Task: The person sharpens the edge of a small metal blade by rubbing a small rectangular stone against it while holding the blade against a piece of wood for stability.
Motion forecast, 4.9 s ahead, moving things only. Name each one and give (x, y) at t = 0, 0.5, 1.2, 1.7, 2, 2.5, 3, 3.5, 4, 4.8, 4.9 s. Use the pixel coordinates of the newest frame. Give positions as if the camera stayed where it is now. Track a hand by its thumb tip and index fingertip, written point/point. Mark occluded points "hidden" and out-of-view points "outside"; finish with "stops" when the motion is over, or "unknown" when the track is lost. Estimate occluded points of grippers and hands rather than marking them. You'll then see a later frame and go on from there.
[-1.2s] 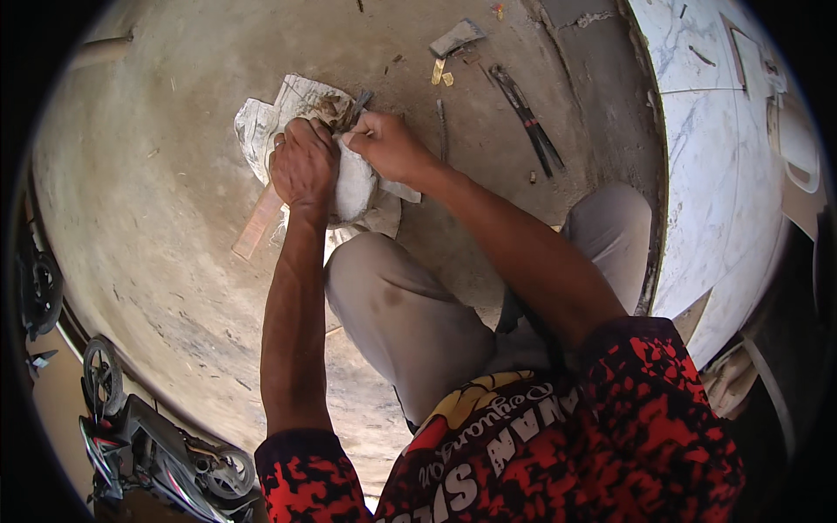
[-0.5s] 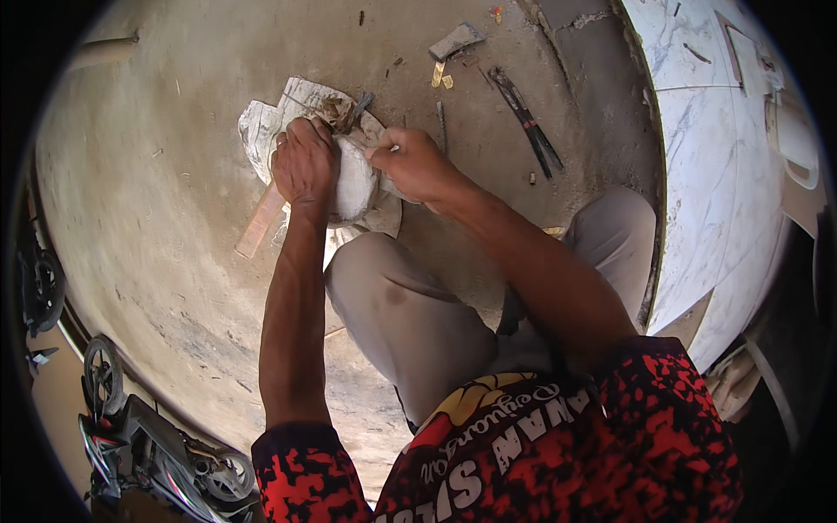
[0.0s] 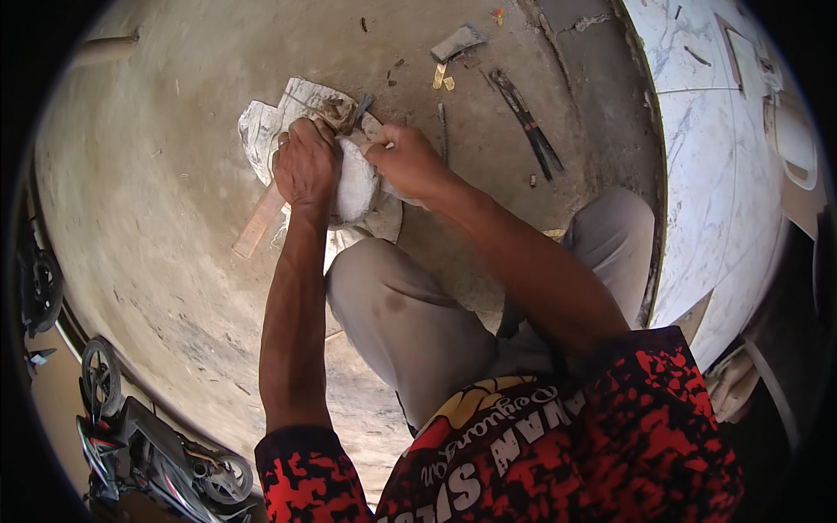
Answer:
flat piece of wood: (263, 216) (267, 213) (272, 190) (298, 242) (383, 275) (429, 282) (362, 174) (359, 178) (355, 187) (364, 199) (361, 187)
long thin metal file: (560, 65) (560, 65) (549, 64) (562, 93) (526, 56) (536, 97) (521, 55) (520, 43) (331, 155) (330, 177) (304, 139)
left hand: (323, 125)/(314, 137) (326, 121)/(316, 131) (335, 119)/(332, 114) (294, 120)/(318, 138) (367, 164)/(408, 199) (441, 193)/(464, 205) (380, 177)/(368, 160) (365, 190)/(341, 172) (367, 215)/(330, 183) (377, 220)/(347, 210) (379, 216)/(353, 214)
right hand: (361, 146)/(365, 152) (450, 128)/(453, 127) (590, 100)/(585, 90) (566, 137)/(567, 119) (549, 98)/(554, 77) (442, 178)/(443, 167) (543, 98)/(549, 84) (541, 101)/(538, 92) (423, 185)/(403, 160) (417, 190)/(400, 175) (405, 168)/(388, 152)

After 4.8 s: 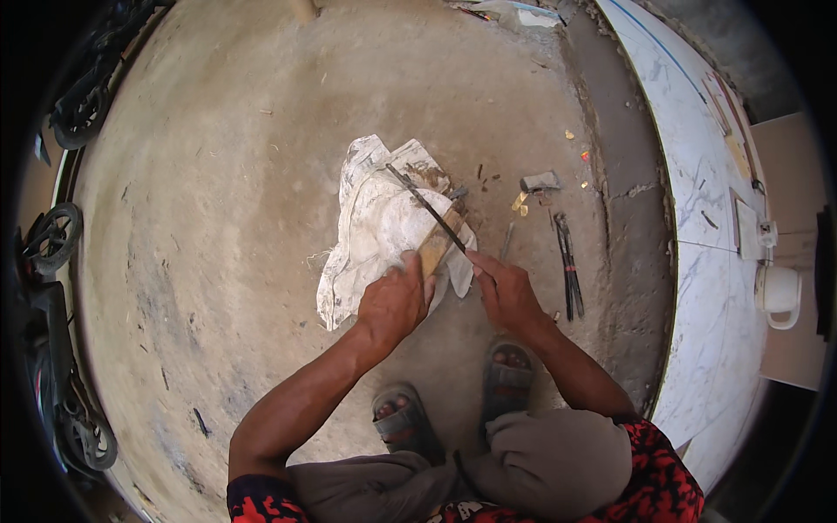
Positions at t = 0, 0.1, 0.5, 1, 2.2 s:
flat piece of wood: (430, 256) (435, 244) (432, 251) (436, 245) (437, 236)
long thin metal file: (430, 211) (428, 171) (436, 190) (415, 176) (413, 174)
left hand: (433, 278)/(408, 259) (437, 276)/(413, 265) (433, 275)/(408, 242) (436, 269)/(411, 236) (434, 261)/(414, 228)
right hand: (479, 268)/(471, 250) (477, 246)/(468, 228) (476, 244)/(467, 223) (473, 240)/(463, 220) (473, 230)/(457, 210)

